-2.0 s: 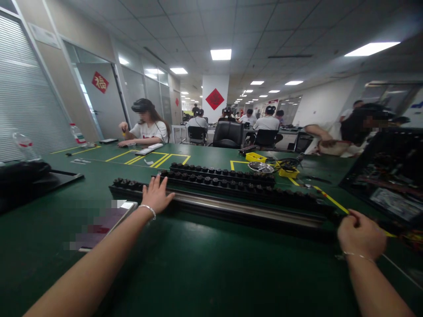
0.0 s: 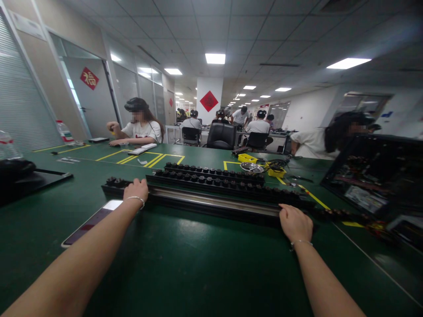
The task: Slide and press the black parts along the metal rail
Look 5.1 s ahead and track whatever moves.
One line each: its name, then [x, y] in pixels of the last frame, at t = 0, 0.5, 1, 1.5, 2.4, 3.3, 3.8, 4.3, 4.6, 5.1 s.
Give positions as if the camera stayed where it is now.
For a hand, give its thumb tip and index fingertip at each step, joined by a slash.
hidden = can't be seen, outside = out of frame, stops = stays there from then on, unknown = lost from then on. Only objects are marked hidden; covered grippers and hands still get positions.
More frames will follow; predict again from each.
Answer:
black slider part with round knob: [142, 183] [144, 183] [146, 184] [148, 183] hidden [154, 184] [155, 184] [155, 185] [156, 185] [159, 185]

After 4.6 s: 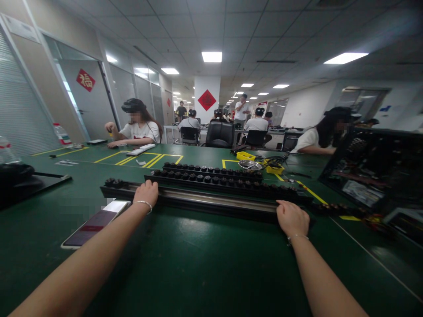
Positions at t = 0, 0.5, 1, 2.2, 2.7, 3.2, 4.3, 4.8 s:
black slider part with round knob: [153, 185] [157, 185] [160, 185] [169, 187] [174, 189] [177, 189] [181, 192] [181, 192]
left hand: [153, 189]/[155, 189] [157, 189]/[159, 190] [160, 189]/[161, 190] [168, 191]/[170, 191] [173, 192]/[175, 193] [177, 193]/[179, 192] [179, 195]/[179, 184] [181, 198]/[179, 189]

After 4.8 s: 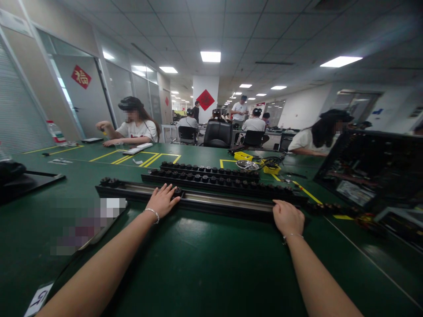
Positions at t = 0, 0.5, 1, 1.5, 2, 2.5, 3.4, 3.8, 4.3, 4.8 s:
black slider part with round knob: [178, 192] [181, 192] [183, 193] [185, 193] [186, 194] [188, 193] [192, 195] [194, 195] [195, 196] [198, 196]
right hand: [278, 205]/[273, 202] [278, 205]/[273, 202] [278, 205]/[273, 201] [278, 206]/[273, 202] [278, 205]/[273, 202] [278, 205]/[273, 202] [276, 205]/[273, 201] [273, 205]/[271, 201] [265, 205]/[264, 201] [265, 205]/[264, 201]

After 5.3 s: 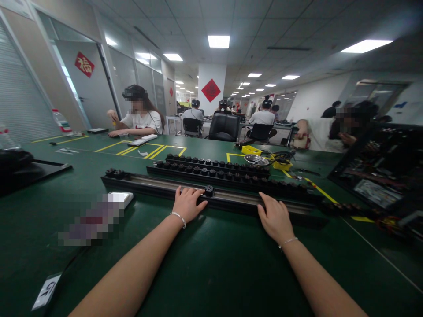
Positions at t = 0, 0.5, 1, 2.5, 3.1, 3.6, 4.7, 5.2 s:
black slider part with round knob: [209, 191] [214, 192] [215, 192] [227, 194] [228, 194] [229, 194] [235, 195] [235, 195]
right hand: [260, 206]/[259, 194] [215, 194]/[216, 189] [213, 192]/[216, 189] [225, 195]/[227, 192] [225, 195]/[229, 191] [226, 195]/[229, 191] [231, 196]/[234, 193] [231, 195]/[235, 193]

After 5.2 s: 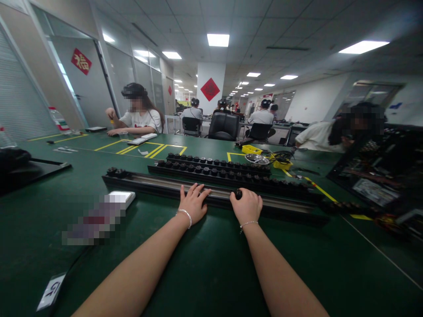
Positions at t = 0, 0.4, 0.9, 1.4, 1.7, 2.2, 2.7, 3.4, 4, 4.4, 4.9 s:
black slider part with round knob: [238, 194] [239, 194] [242, 194] [244, 194] [246, 195] [247, 195] [251, 194] [254, 196] [256, 196] stops
right hand: [234, 194]/[237, 192] [235, 194]/[239, 192] [239, 195]/[243, 191] [241, 195]/[244, 190] [243, 196]/[246, 191] [245, 196]/[248, 190] [247, 196]/[253, 191] [250, 197]/[255, 191] [252, 198]/[256, 191] stops

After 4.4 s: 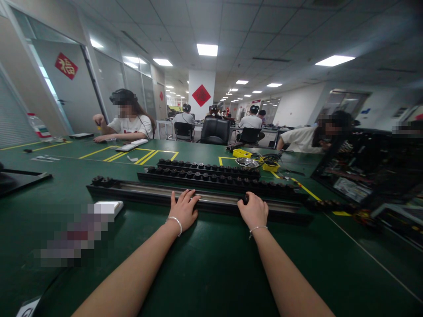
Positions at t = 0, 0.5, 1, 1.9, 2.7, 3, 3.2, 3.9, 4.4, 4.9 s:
black slider part with round knob: [246, 198] [248, 199] [251, 199] [256, 200] [258, 200] [259, 200] [261, 200] [264, 201] [268, 201] [271, 201]
right hand: [243, 201]/[246, 194] [245, 201]/[249, 194] [248, 202]/[251, 195] [253, 202]/[255, 196] [256, 203]/[259, 196] [257, 203]/[260, 196] [258, 203]/[261, 196] [262, 204]/[265, 197] [266, 204]/[269, 197] [268, 205]/[271, 198]

